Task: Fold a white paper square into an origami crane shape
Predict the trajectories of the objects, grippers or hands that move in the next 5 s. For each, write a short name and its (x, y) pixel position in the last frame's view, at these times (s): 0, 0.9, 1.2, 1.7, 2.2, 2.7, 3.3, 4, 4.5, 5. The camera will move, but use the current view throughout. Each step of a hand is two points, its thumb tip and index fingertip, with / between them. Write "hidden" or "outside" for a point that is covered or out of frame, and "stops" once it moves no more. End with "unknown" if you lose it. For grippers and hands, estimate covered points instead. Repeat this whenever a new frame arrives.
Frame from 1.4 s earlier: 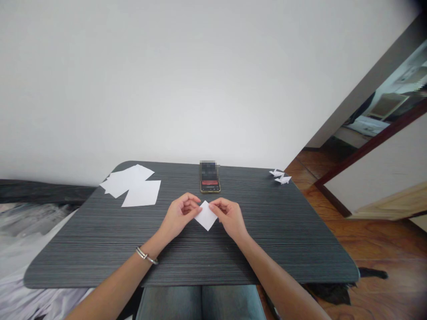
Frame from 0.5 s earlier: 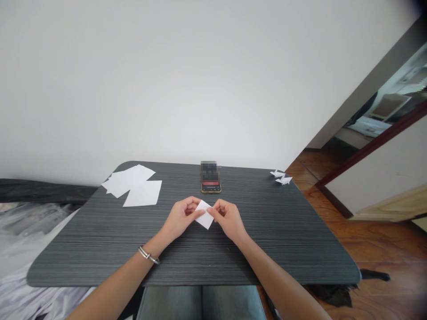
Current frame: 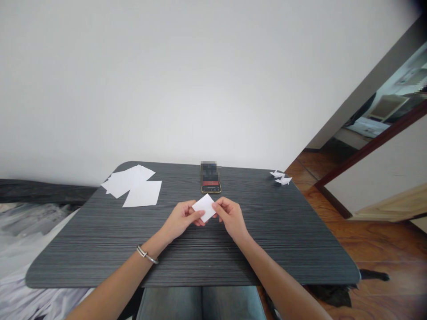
folded white origami paper: (205, 208) (202, 206) (201, 206) (209, 200) (201, 208) (200, 212) (199, 215) (201, 215) (203, 206) (201, 202)
left hand: (207, 213)/(205, 215) (204, 210)/(197, 210) (203, 210)/(196, 210) (181, 191)/(188, 197) (202, 207)/(197, 214) (198, 204)/(198, 211) (197, 205)/(192, 212) (197, 206)/(197, 209) (206, 214)/(203, 199) (203, 209)/(202, 205)
right hand: (211, 204)/(213, 212) (210, 207)/(209, 213) (209, 209)/(208, 218) (218, 202)/(217, 214) (206, 210)/(210, 219) (209, 209)/(210, 220) (204, 215)/(210, 224) (209, 213)/(212, 222) stops

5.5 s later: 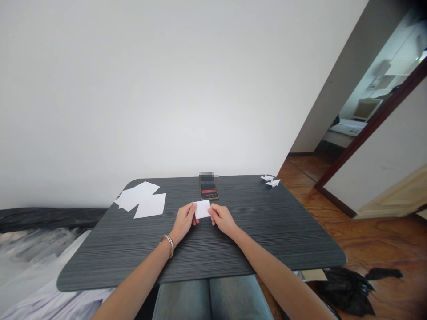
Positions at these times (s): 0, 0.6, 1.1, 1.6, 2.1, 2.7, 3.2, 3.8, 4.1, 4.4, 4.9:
left hand: (197, 205)/(198, 214) (198, 205)/(198, 215) (190, 201)/(195, 205) (206, 214)/(204, 221) (204, 211)/(204, 211) (203, 211)/(201, 201) (202, 215)/(199, 212) (203, 213)/(202, 208) (204, 213)/(202, 207) (202, 211)/(196, 215) (204, 215)/(197, 214)
right hand: (208, 209)/(212, 219) (206, 213)/(212, 222) (210, 209)/(214, 219) (208, 208)/(208, 211) (211, 205)/(211, 212) (210, 208)/(212, 210) (210, 208)/(212, 210) (211, 210)/(210, 209) (208, 212)/(208, 213) (208, 211)/(212, 208) (207, 213)/(206, 210)

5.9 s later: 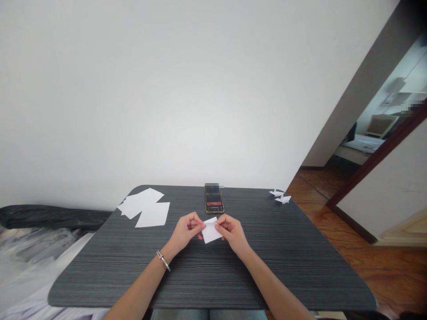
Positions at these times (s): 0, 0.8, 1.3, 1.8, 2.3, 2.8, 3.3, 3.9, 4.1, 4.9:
left hand: (208, 226)/(201, 227) (207, 230)/(210, 229) (204, 223)/(207, 227) (210, 230)/(207, 233) (209, 226)/(209, 234) (209, 229)/(211, 221) (209, 229)/(213, 230) (218, 221)/(213, 228) stops

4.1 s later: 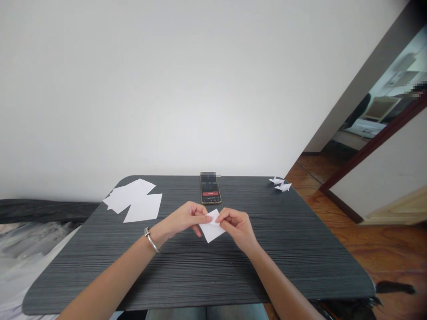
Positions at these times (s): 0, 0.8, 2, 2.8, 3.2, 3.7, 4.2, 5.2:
folded white origami paper: (211, 227) (212, 221) (213, 222) (210, 224) (210, 225) (211, 228) (211, 229) (217, 219)
left hand: (215, 219)/(207, 225) (211, 217)/(208, 223) (214, 218)/(208, 226) (213, 219)/(210, 227) (214, 220)/(207, 228) (215, 222)/(206, 230) (214, 225)/(204, 233) (208, 216)/(208, 213)
right hand: (218, 221)/(218, 225) (215, 216)/(216, 224) (217, 215)/(223, 227) (215, 215)/(216, 223) (215, 216)/(218, 225) (216, 216)/(221, 227) (215, 217)/(221, 228) (224, 212)/(229, 224)

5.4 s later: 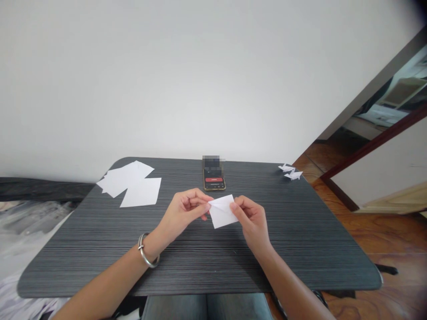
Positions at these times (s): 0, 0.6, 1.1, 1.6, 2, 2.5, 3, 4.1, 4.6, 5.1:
folded white origami paper: (223, 211) (222, 215) (220, 216) (220, 215) (218, 217) (217, 218) (216, 216) (213, 219) stops
left hand: (214, 207)/(213, 205) (213, 203)/(215, 205) (217, 207)/(213, 215) (211, 198)/(213, 214) (217, 209)/(211, 218) (218, 211)/(210, 218) (216, 208)/(207, 216) (218, 215)/(208, 221) (218, 214)/(210, 219) (213, 211)/(205, 217)
right hand: (231, 203)/(235, 216) (223, 207)/(226, 218) (220, 208)/(226, 219) (221, 208)/(227, 219) (219, 210)/(224, 220) (218, 210)/(225, 220) (225, 204)/(230, 220) (218, 211)/(224, 221) stops

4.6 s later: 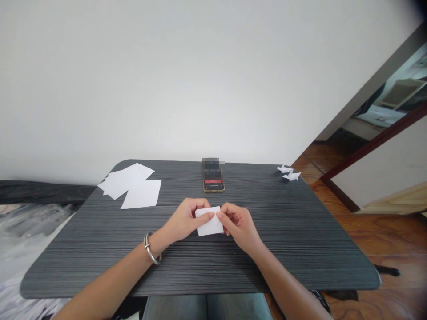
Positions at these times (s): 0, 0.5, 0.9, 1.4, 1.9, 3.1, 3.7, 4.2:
folded white origami paper: (209, 221) (212, 220) (214, 216) (211, 221) (207, 214) (216, 205) stops
left hand: (216, 215)/(209, 220) (212, 212)/(205, 218) (203, 203)/(200, 209) (216, 216)/(206, 223) (210, 208)/(203, 215) (212, 214)/(211, 212) (215, 212)/(208, 217) (212, 203)/(209, 199)
right hand: (216, 213)/(223, 223) (217, 213)/(224, 223) (221, 210)/(228, 220) (214, 215)/(220, 222) (219, 209)/(220, 218) (214, 225)/(214, 216) (220, 209)/(222, 217) (221, 208)/(225, 217)

